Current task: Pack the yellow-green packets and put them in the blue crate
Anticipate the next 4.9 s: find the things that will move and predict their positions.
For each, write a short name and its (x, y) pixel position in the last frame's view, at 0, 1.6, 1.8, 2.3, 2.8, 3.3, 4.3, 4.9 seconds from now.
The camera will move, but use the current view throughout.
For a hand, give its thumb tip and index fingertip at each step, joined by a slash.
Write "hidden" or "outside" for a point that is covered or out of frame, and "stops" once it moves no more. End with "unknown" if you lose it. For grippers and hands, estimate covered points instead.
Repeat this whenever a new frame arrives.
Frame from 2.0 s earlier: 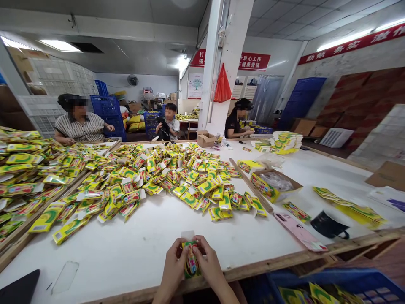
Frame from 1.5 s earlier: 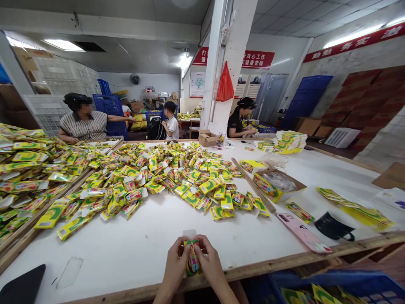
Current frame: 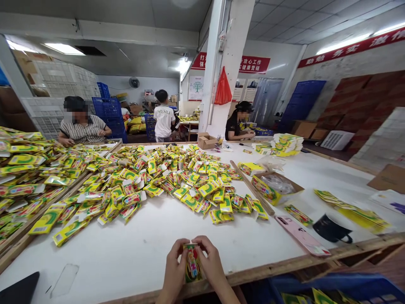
yellow-green packet: (190, 201) (190, 201) (190, 200) (196, 240) (192, 259) (192, 261) hidden hidden
yellow-green packet: (134, 198) (134, 198) (134, 198) (134, 198) (134, 198) (134, 198) (137, 200) (189, 247)
left hand: (189, 247)/(189, 240) (188, 221)/(189, 211) (196, 216)/(199, 205) (194, 221)/(193, 229) (190, 247)/(190, 246) (190, 245)/(190, 244) (141, 203)/(141, 191) (195, 255)/(182, 230)
right hand: (195, 243)/(192, 242) (294, 288)/(295, 287) (262, 277)/(260, 275) (220, 257)/(218, 249) (198, 244)/(196, 244) (195, 245)/(193, 243) (319, 287)/(319, 288) (188, 244)/(190, 235)

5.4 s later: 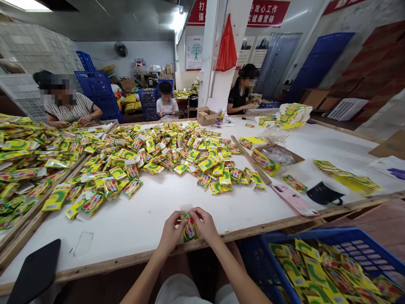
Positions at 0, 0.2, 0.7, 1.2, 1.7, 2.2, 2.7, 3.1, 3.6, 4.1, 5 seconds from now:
yellow-green packet: (189, 225) (189, 226) (188, 226) (188, 229) (189, 226) (188, 224) (188, 225) (188, 226) (187, 228) (270, 219) hidden
left hand: (187, 219)/(189, 216) (187, 216)/(185, 207) (187, 212)/(187, 211) (185, 219)/(188, 217) (188, 219)/(188, 213) (188, 220)/(186, 212) (187, 219)/(189, 217) (188, 218)/(189, 217) (188, 219)/(189, 219) (189, 219)/(185, 210) (187, 218)/(182, 209)
right hand: (191, 213)/(189, 215) (193, 211)/(191, 207) (190, 209)/(190, 211) (191, 216)/(191, 218) (196, 211)/(196, 213) (194, 209)/(196, 212) (194, 212)/(193, 215) (194, 213)/(194, 216) (195, 219)/(192, 217) (265, 214)/(262, 213) (196, 212)/(195, 207)

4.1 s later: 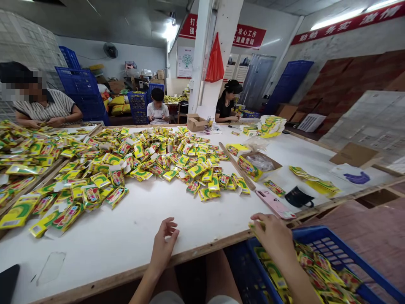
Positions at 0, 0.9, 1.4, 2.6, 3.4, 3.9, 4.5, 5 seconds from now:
yellow-green packet: hidden (178, 231) (178, 236) (174, 242) (176, 241) stops
left hand: (177, 230)/(174, 220) (176, 229)/(170, 219) (175, 237)/(173, 219) (169, 228)/(171, 226) (173, 232)/(172, 226) (173, 233)/(173, 229) stops
right hand: (251, 220)/(248, 219) (185, 222)/(185, 216) (182, 227)/(178, 217) (178, 228)/(174, 227) (181, 225)/(178, 226) (183, 231)/(178, 227) (181, 228)/(178, 228) (180, 226)/(177, 226)

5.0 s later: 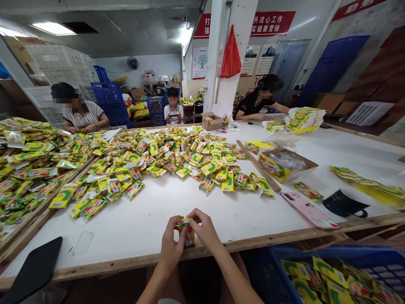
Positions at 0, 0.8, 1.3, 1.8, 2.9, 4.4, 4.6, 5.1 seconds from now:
yellow-green packet: (187, 232) (185, 233) (247, 229) hidden hidden hidden hidden hidden
yellow-green packet: (134, 189) (134, 189) (134, 189) (134, 189) (176, 232) (182, 237) stops
left hand: (184, 226)/(185, 223) (182, 225)/(184, 221) (177, 222)/(178, 216) (141, 197)/(137, 187) (172, 222)/(168, 208) (180, 222)/(182, 220) (180, 220)/(182, 220) (181, 226)/(182, 224)
right hand: (191, 219)/(188, 220) (190, 223)/(186, 221) (252, 227)/(253, 221) (254, 245)/(254, 243) (183, 229)/(186, 217) (185, 223)/(183, 220) (185, 220)/(183, 220) (184, 225)/(182, 224)

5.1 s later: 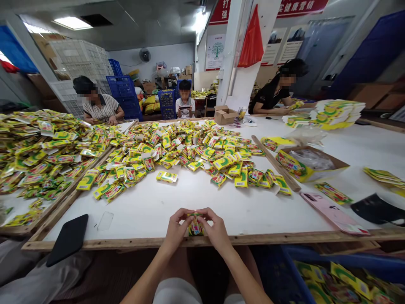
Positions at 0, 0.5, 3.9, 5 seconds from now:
bunch of yellow-green packets: hidden hidden (162, 160) (180, 184)
yellow-green packet: hidden hidden (180, 181) (208, 219)
left hand: (194, 215)/(196, 213) (174, 182)/(174, 172) (157, 153)/(156, 149) (206, 216)/(200, 202)
right hand: (198, 214)/(195, 213) (316, 239)/(320, 233) (207, 199)/(208, 185) (219, 207)/(223, 199)

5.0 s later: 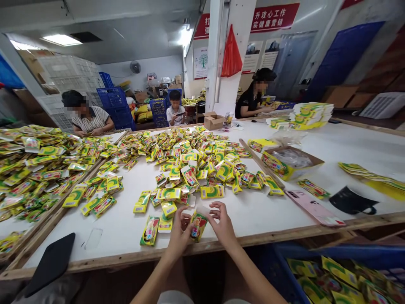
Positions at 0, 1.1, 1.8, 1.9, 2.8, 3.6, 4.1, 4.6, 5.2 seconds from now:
yellow-green packet: (198, 225) (195, 227) (322, 250) hidden hidden hidden hidden hidden hidden
yellow-green packet: (168, 208) (168, 208) (169, 206) (169, 207) (196, 227) (191, 230) (192, 230) hidden hidden
yellow-green packet: hidden hidden hidden hidden (167, 203) (167, 203) (167, 203) (168, 201) (194, 225)
left hand: (195, 222)/(189, 208) (191, 214)/(191, 214) (173, 198)/(174, 186) (172, 193)/(175, 186) (194, 223)/(190, 211) (189, 219)/(190, 216) (189, 221)/(192, 219) (176, 202)/(165, 193) (195, 221)/(187, 209)
right hand: (207, 212)/(210, 203) (196, 212)/(194, 213) (317, 244)/(318, 238) (319, 252)/(316, 245) (203, 222)/(204, 212) (194, 218)/(191, 217) (193, 218)/(190, 218) (299, 237)/(300, 232) (198, 219)/(200, 211)

